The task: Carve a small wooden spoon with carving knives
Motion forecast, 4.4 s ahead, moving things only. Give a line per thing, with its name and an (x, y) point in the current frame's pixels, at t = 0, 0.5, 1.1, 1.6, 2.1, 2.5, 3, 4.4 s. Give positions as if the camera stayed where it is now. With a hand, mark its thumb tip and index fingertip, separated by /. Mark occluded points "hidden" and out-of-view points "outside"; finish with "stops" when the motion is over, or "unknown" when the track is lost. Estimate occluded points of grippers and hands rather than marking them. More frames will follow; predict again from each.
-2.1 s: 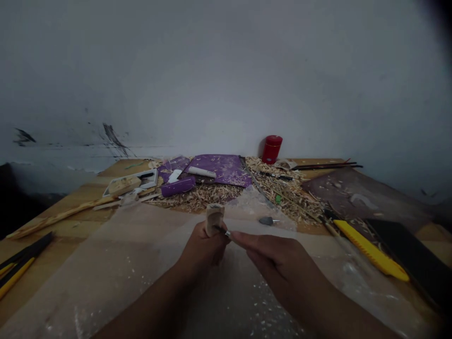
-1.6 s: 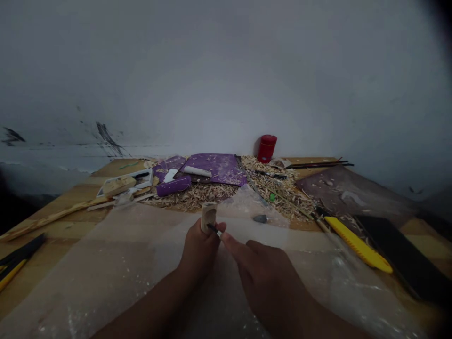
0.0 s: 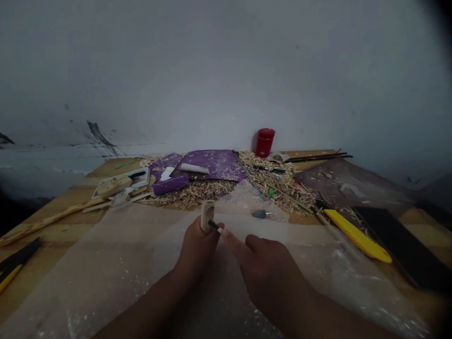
wooden-handled carving knife: (223, 234) (218, 233) (225, 232) (226, 237) (215, 240) (223, 235) (223, 238) (217, 236)
left hand: (219, 227)/(217, 228) (223, 222)/(214, 228) (224, 222)/(215, 230) (231, 231)/(221, 235) (226, 224)/(216, 233) (231, 224)/(220, 236) stops
right hand: (246, 257)/(223, 233) (234, 254)/(217, 233) (238, 241)/(220, 227) (245, 251)/(222, 234) (225, 256)/(210, 235) (233, 245)/(216, 230) (235, 251)/(216, 235) (233, 256)/(215, 235)

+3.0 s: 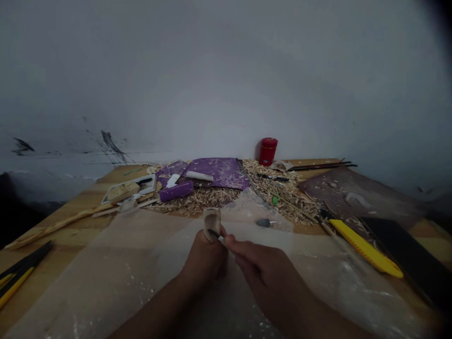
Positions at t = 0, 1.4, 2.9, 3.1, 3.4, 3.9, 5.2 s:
small wooden spoon: (212, 228) (209, 231) (208, 230) (208, 229) (207, 230) (207, 229) (212, 214)
wooden-handled carving knife: (227, 245) (222, 243) (224, 241) (221, 241) (218, 241) (221, 244) (242, 227)
left hand: (235, 233)/(226, 241) (234, 234)/(223, 243) (230, 232)/(220, 238) (232, 232)/(221, 241) (231, 231)/(220, 239) (230, 231)/(220, 242) (211, 222)/(212, 212)
right hand: (239, 259)/(220, 242) (237, 264)/(219, 242) (245, 262)/(224, 241) (240, 263)/(222, 242) (233, 261)/(219, 240) (232, 256)/(215, 239) (254, 238)/(237, 221)

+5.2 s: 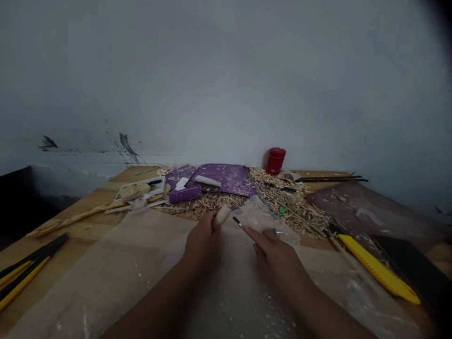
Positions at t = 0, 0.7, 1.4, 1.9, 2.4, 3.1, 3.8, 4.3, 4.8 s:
small wooden spoon: (220, 218) (214, 215) (210, 213) (211, 202) (192, 201) (233, 216) (276, 262) (226, 225) (224, 221)
wooden-handled carving knife: (249, 234) (242, 236) (250, 237) (261, 223) (269, 220) (280, 215) (311, 208) (260, 223) (253, 234)
left hand: (218, 227)/(220, 216) (228, 222)/(226, 222) (222, 220)/(221, 217) (216, 219)/(216, 220) (209, 211)/(203, 223) (243, 231)/(238, 251) (287, 258)/(277, 268) (241, 233)/(235, 221) (232, 227)/(229, 222)
right hand: (261, 246)/(244, 227) (254, 248)/(237, 230) (244, 238)/(243, 229) (253, 230)/(252, 226) unknown

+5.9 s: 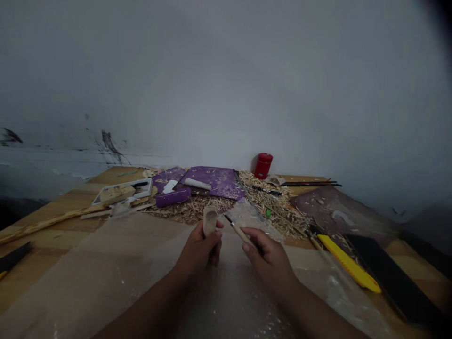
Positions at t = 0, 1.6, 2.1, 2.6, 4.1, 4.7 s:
small wooden spoon: (209, 225) (218, 238) (218, 240) (213, 241) (212, 254) (218, 255)
wooden-handled carving knife: (242, 234) (243, 262) stops
yellow utility knife with black tip: (345, 260) hidden (332, 246) (314, 212) (274, 233) (268, 239)
left hand: (221, 230)/(219, 227) (230, 241)/(225, 250) (232, 242)/(225, 245) (222, 228)/(227, 231) (226, 257)/(233, 232) (229, 264)/(234, 231)
right hand: (245, 244)/(239, 232) (297, 206)/(292, 191) (327, 244)/(328, 236) (296, 215)/(290, 203) (265, 235)/(259, 222) (265, 235)/(260, 223)

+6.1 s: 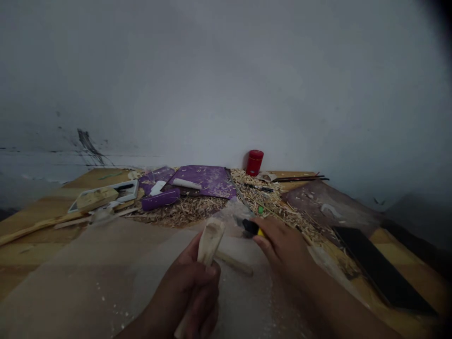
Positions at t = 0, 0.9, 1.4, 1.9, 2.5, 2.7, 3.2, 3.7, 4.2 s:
small wooden spoon: (205, 258) (209, 260) (214, 259) (217, 264) (216, 264) (215, 267) (220, 271) (220, 275) (224, 236)
yellow utility knife with black tip: (263, 234) (254, 245) (271, 224) (264, 249) (274, 234) (270, 250) (272, 253) (272, 231) (271, 246)
left hand: (219, 265)/(227, 231) (224, 267)/(230, 234) (226, 274)/(228, 235) (229, 282)/(234, 243) (226, 292)/(238, 256) (226, 280)/(234, 245) (229, 285)/(231, 250) (230, 284)/(239, 255) (200, 242)/(229, 228)
right hand: (256, 236)/(249, 222) (243, 248)/(242, 234) (266, 220)/(260, 214) (250, 253)/(250, 241) (265, 231)/(262, 225) (256, 255)/(253, 240) (257, 264)/(254, 244) (264, 229)/(257, 220) (249, 235)/(245, 237)

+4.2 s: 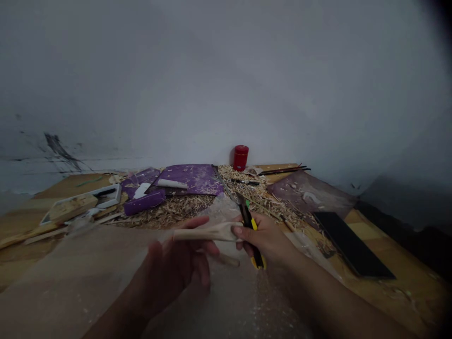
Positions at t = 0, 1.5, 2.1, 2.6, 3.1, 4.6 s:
small wooden spoon: (206, 233) (152, 267) (157, 264) (152, 259) (157, 263) (158, 266)
yellow utility knife with black tip: (252, 236) (214, 280) (217, 270) (241, 229) (216, 268) (216, 272)
left hand: (178, 241)/(211, 224) (132, 223)/(131, 243) (139, 222)/(135, 244) (131, 222)/(126, 244) (135, 220)/(134, 246) (142, 220)/(137, 242)
right hand: (230, 229)/(228, 231) (198, 291)/(209, 281) (201, 279)/(210, 260) (229, 230)/(234, 228) (201, 277)/(208, 262) (200, 281)/(207, 259)

